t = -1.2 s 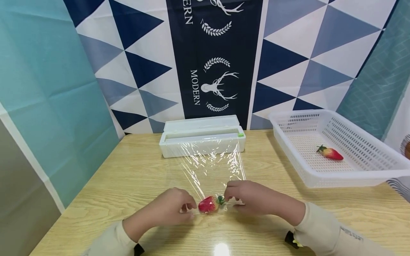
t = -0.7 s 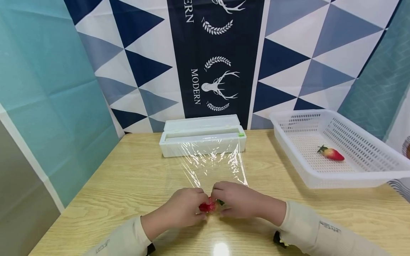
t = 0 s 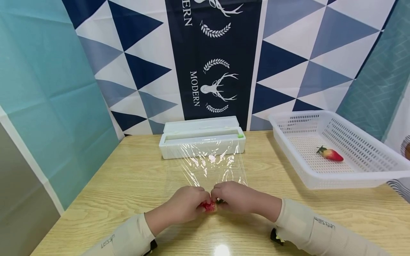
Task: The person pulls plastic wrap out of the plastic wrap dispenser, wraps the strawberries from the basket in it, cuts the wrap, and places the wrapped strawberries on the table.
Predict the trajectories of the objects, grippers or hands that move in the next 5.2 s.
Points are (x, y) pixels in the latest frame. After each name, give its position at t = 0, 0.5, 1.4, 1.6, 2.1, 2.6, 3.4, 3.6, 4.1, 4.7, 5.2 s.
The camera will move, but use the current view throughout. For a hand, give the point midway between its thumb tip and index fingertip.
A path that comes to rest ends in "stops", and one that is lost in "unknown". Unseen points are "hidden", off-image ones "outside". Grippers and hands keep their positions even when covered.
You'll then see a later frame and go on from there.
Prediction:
red strawberry with green leaves: (210, 206) (210, 204) (208, 194) (209, 193) (207, 189) (207, 188) (207, 180) (207, 178) (207, 174) stops
clear plastic wrap sheet: (210, 175) (210, 174) (208, 170) (208, 170) (207, 168) (206, 166) stops
left hand: (214, 207) (212, 203) (211, 189) (210, 188) (207, 186) (208, 191) (208, 178) (208, 175) (207, 170) (197, 167) (185, 178)
right hand: (223, 205) (224, 202) (223, 190) (223, 189) (225, 183) (222, 190) (221, 178) (222, 175) (241, 171) (243, 172) (240, 175)

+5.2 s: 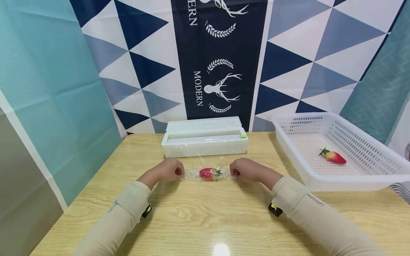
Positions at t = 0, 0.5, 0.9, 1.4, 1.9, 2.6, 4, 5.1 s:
left hand: (188, 178) (183, 178) (182, 177) (210, 153) (234, 139) (254, 141) (237, 137) (229, 139)
right hand: (242, 176) (245, 176) (253, 167) (252, 138) (248, 136) (251, 139) (247, 138) (247, 137)

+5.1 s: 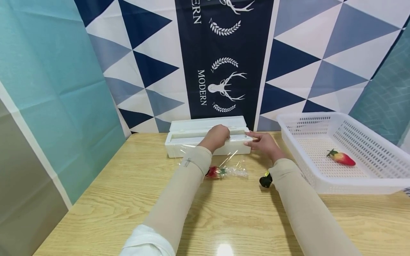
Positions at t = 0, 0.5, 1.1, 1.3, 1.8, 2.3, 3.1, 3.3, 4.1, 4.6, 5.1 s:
left hand: (233, 139) (227, 139) (222, 140) (221, 140) (219, 140) (215, 140) (213, 140) (210, 140) (197, 141) (185, 141) (174, 142)

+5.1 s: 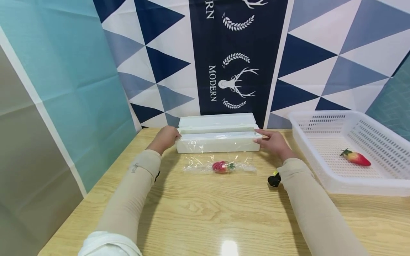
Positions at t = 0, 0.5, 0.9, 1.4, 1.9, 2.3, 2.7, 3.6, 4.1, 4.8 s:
red strawberry with green leaves: (222, 166) (222, 166) (222, 166) (222, 166) (222, 166) (222, 166) (222, 166) (228, 165) (232, 176) (234, 181)
clear plastic wrap sheet: (220, 161) (220, 161) (220, 161) (220, 161) (220, 161) (220, 161) (220, 161) (228, 161) (230, 167) (233, 171)
left hand: (184, 137) (186, 136) (194, 138) (193, 138) (190, 138) (187, 137) (194, 133) (231, 169) (234, 181) (238, 183)
right hand: (261, 135) (261, 135) (262, 135) (266, 138) (264, 135) (266, 132) (259, 132) (239, 167) (243, 180) (244, 183)

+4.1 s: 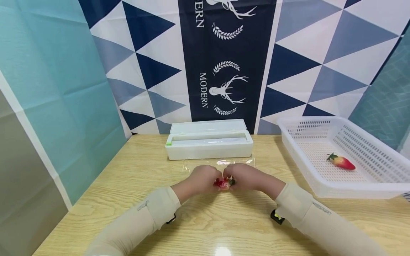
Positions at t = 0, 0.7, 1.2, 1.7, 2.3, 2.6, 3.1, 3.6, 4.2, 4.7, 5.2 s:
red strawberry with green leaves: (223, 183) (225, 187) (226, 181) (226, 178) (225, 176) (224, 176) (225, 170) (226, 169) (225, 168) (225, 165) (227, 156)
clear plastic wrap sheet: (222, 173) (224, 177) (225, 177) (226, 175) (225, 174) (224, 175) (225, 170) (226, 169) (222, 167) (219, 166) (226, 156)
left hand: (225, 186) (230, 189) (229, 177) (226, 174) (225, 175) (224, 176) (223, 166) (223, 161) (218, 162) (216, 159) (224, 156)
right hand: (234, 185) (236, 188) (239, 180) (243, 173) (243, 176) (242, 174) (241, 165) (245, 162) (230, 165) (230, 167) (232, 159)

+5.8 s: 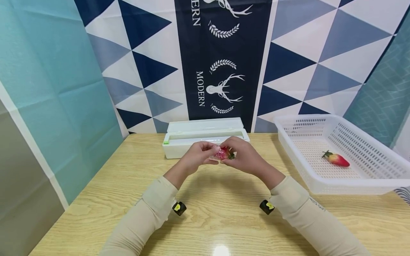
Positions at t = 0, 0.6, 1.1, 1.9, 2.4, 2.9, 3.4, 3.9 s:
red strawberry with green leaves: (224, 154) (222, 154) (220, 153) (215, 148) (220, 149) stops
right hand: (227, 155) (233, 155) (237, 159) (243, 147) (238, 146) (235, 149) (237, 149) (240, 150)

